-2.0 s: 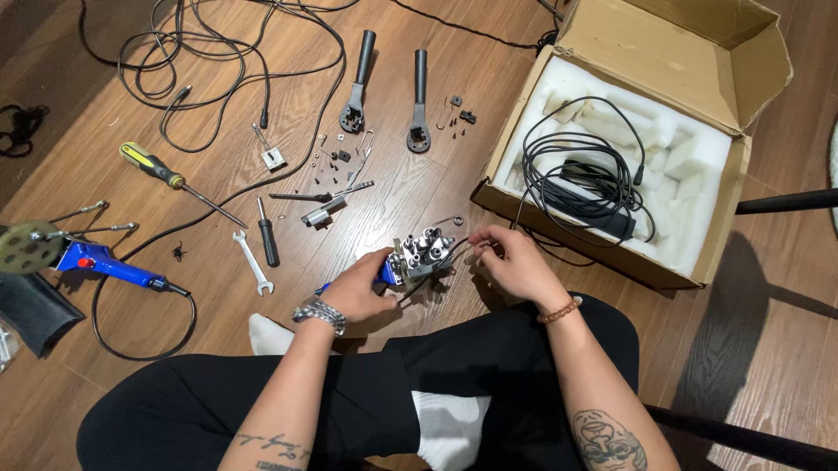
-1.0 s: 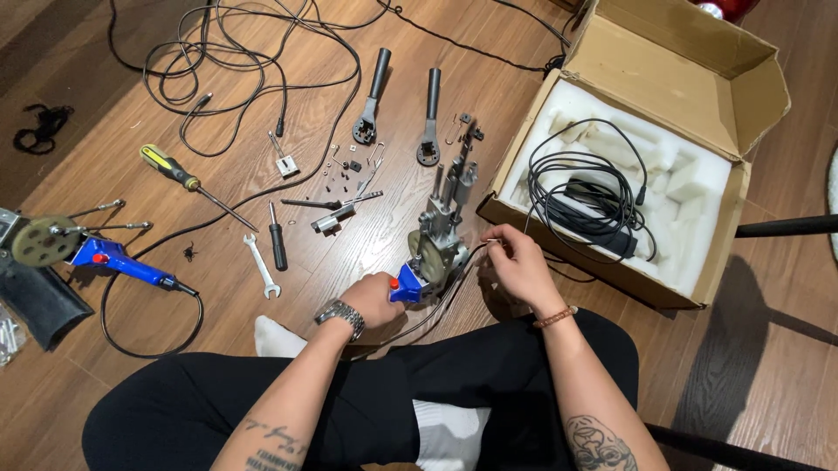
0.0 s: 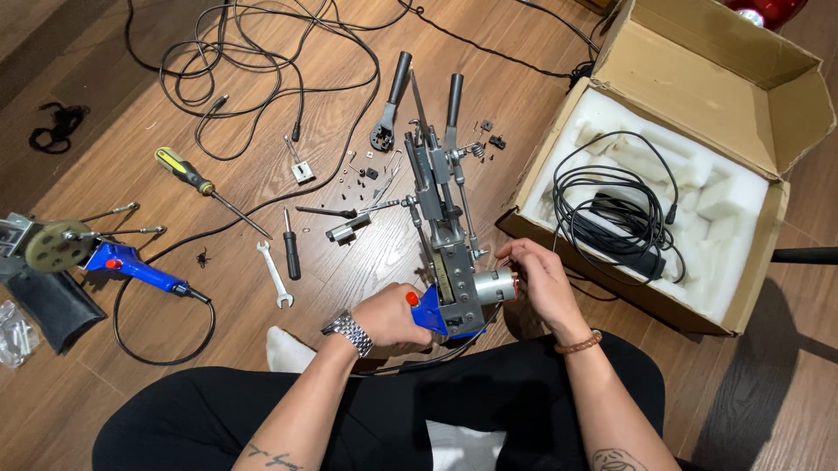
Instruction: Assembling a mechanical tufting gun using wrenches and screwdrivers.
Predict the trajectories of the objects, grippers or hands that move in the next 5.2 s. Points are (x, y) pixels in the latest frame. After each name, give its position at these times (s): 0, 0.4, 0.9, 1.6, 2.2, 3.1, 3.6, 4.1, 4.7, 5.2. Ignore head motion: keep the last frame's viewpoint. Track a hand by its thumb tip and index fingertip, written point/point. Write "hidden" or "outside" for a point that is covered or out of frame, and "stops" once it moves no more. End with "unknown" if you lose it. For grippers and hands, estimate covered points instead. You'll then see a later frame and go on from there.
tufting gun with blue handle and silver motor: (449, 259) (452, 256) (439, 244) (441, 242) (425, 240) (432, 249) (439, 250) (445, 263) (435, 267) (425, 268)
left hand: (434, 339)/(411, 331) (430, 339)/(409, 327) (413, 304)/(399, 295) (403, 293)/(398, 285) (410, 294)/(391, 293) (393, 296)/(387, 282) (390, 298)/(386, 282) (389, 300)/(388, 285) (396, 301)/(382, 277) (306, 218)/(317, 210)
right hand: (518, 251)/(495, 256) (510, 261)/(487, 267) (487, 289)/(477, 283) (472, 261)/(475, 257) (471, 246)/(470, 240) (461, 255)/(461, 252) (461, 255)/(462, 250) (465, 258)/(454, 232) (428, 312)/(427, 257) (429, 310)/(418, 251)

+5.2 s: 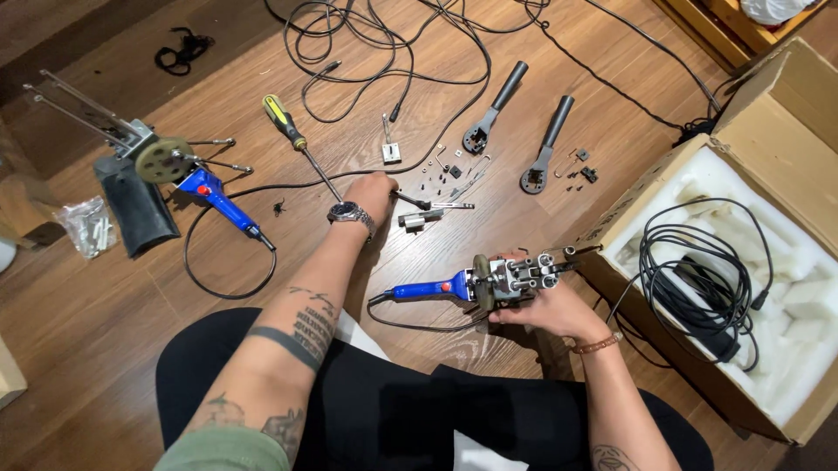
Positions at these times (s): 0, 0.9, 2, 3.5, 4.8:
small black-handled screwdriver: (363, 223) (363, 223) (363, 223) (363, 223) (376, 205)
small black brush: (411, 200) (343, 146) stops
silver metal block with thick pin: (419, 220) (419, 220) (415, 129) (409, 133) (409, 133)
left hand: (386, 197)/(397, 193) (405, 182)/(405, 176) (417, 131)/(409, 132) (455, 218)/(450, 203) (391, 209)/(389, 208)
right hand: (495, 322)/(498, 262) (486, 315)/(487, 259) (494, 315)/(490, 260) (520, 311)/(503, 256) (529, 308)/(518, 261)

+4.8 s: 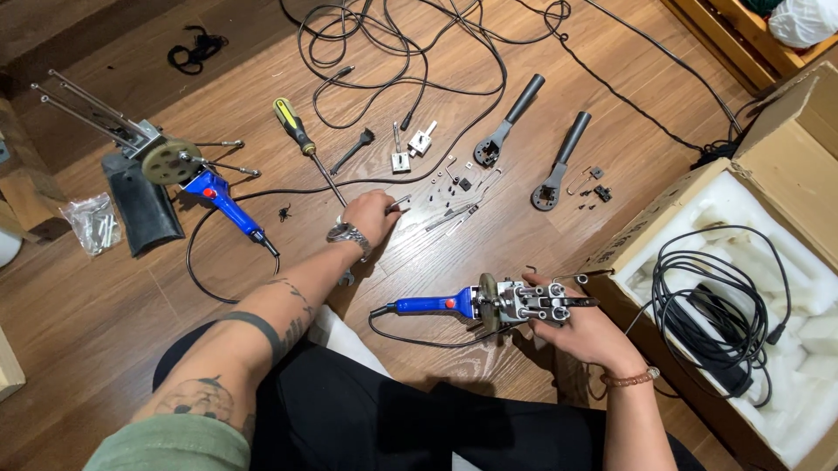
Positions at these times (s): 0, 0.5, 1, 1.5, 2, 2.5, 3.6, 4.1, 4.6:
silver open-end wrench: (347, 268) (347, 268) (336, 251) (341, 237) (336, 247) (328, 263) hidden (353, 231) (376, 202)
small black-handled screwdriver: (382, 212) (342, 191) (333, 224) (336, 220) (360, 216) (447, 302) (365, 247) (347, 265) (347, 265)
left hand: (397, 216)/(395, 215) (376, 207)/(361, 203) (351, 249)/(341, 243) (346, 242)/(342, 235) (385, 228)/(379, 224) (463, 276)/(475, 265) (380, 245)/(384, 239) (357, 229)/(360, 223) (384, 230)/(389, 221)
right hand: (534, 329)/(525, 279) (533, 328)/(524, 278) (528, 326)/(525, 285) (537, 326)/(525, 278) (547, 300)/(536, 272) (627, 292)/(596, 311) (473, 397)/(467, 358) (479, 374)/(472, 342) (499, 383)/(496, 349)

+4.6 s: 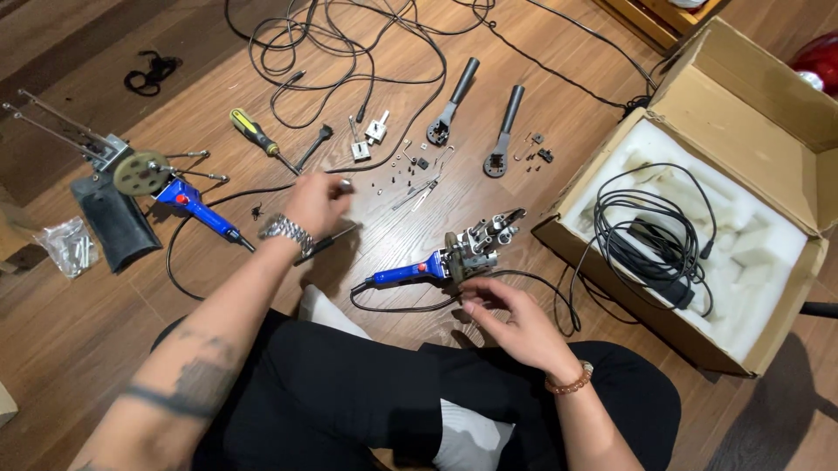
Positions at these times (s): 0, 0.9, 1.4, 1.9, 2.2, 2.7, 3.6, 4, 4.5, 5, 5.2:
tufting gun with blue handle and silver motor: (469, 251) (468, 253) (469, 254) (441, 235) (436, 242) (446, 251) (440, 250) (451, 269) (453, 272) (454, 286) (452, 289)
silver open-end wrench: (340, 184) (551, 275) (556, 270) (578, 256) (575, 248) (540, 243) (516, 260) (518, 217) (508, 209) (533, 180) (523, 182)
left hand: (351, 207)/(355, 199) (497, 272)/(474, 224) (490, 280)/(467, 231) (462, 253)/(456, 237) (439, 233)/(453, 218) (446, 237)/(468, 230) (445, 235)/(457, 220) (456, 271)/(479, 247) (455, 277)/(478, 249) (451, 291)/(480, 279) (451, 294)/(475, 279)
right hand: (464, 308)/(459, 283) (535, 281)/(532, 276) (540, 277)/(539, 268) (570, 266)/(566, 258) (574, 264)/(564, 258) (544, 257)/(536, 254) (518, 273)/(513, 265) (522, 233)/(515, 221) (513, 222)/(508, 211) (544, 185)/(537, 185) (535, 190)/(528, 187)

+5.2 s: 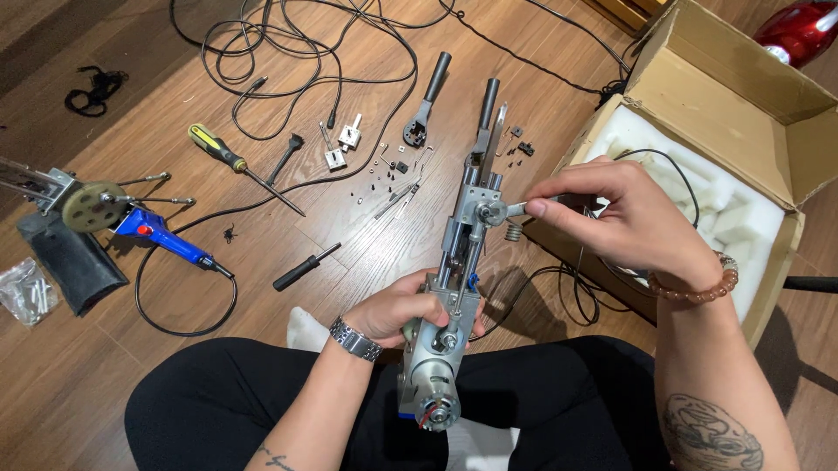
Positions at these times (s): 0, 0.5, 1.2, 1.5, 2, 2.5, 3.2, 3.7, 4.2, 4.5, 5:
tufting gun with blue handle and silver motor: (446, 311) (448, 319) (452, 324) (454, 329) (451, 338) (448, 345) (430, 352) (419, 332) (412, 292) (407, 289) (402, 292)
silver open-end wrench: (517, 208) (527, 215) (540, 220) (539, 225) (547, 244) (552, 251) (520, 239) (500, 231) (497, 200) (489, 191) (486, 182)
left hand: (447, 322)/(471, 302) (449, 324)/(473, 307) (451, 329)/(459, 322) (454, 332)/(470, 322) (456, 340)/(463, 341) (457, 347)/(480, 325) (444, 349)/(448, 347) (440, 327)/(443, 321) (432, 289)/(423, 277) (437, 288)/(417, 270) (415, 296)/(418, 282)
right hand: (529, 212)/(521, 208) (538, 220)/(530, 217) (554, 223)/(545, 219) (546, 231)/(539, 224) (547, 256)/(590, 251) (554, 268)/(593, 252) (537, 254)/(534, 246) (516, 230)/(524, 241) (477, 216)/(496, 235) (469, 205)/(472, 224) (499, 183)/(500, 196)

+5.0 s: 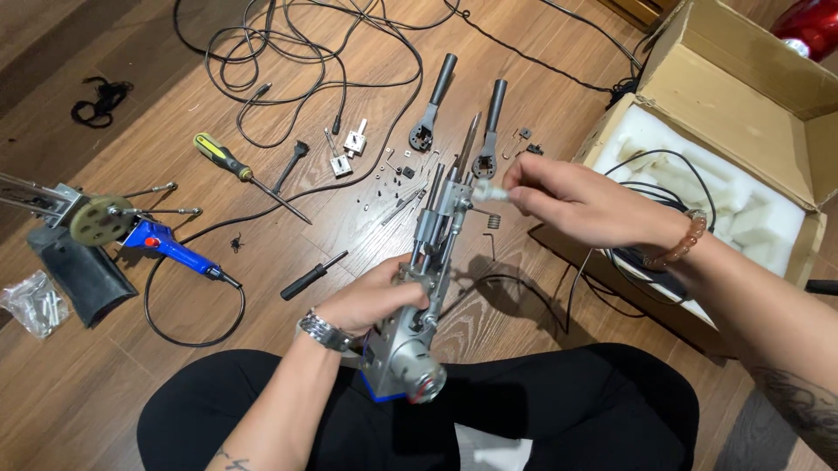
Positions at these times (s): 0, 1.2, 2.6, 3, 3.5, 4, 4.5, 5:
tufting gun with blue handle and silver motor: (415, 307) (427, 335) (418, 298) (419, 299) (420, 298) (421, 295) (421, 296) (425, 283)
silver open-end wrench: (500, 194) (452, 183) (490, 183) (488, 172) (483, 179) (478, 169) (471, 175) (450, 166)
left hand: (428, 312)/(431, 296) (439, 327)/(445, 316) (435, 286)/(433, 272) (438, 286)/(435, 274) (437, 286)/(432, 270) (437, 284)/(432, 273) (437, 280)/(429, 271) (434, 272)/(429, 267)
right hand: (514, 195)/(514, 208) (494, 233)/(500, 231) (477, 207)/(472, 201) (471, 204)/(468, 190) (475, 196)/(471, 201) (462, 200)/(463, 188) (465, 189)/(471, 203) (450, 181)/(466, 193)

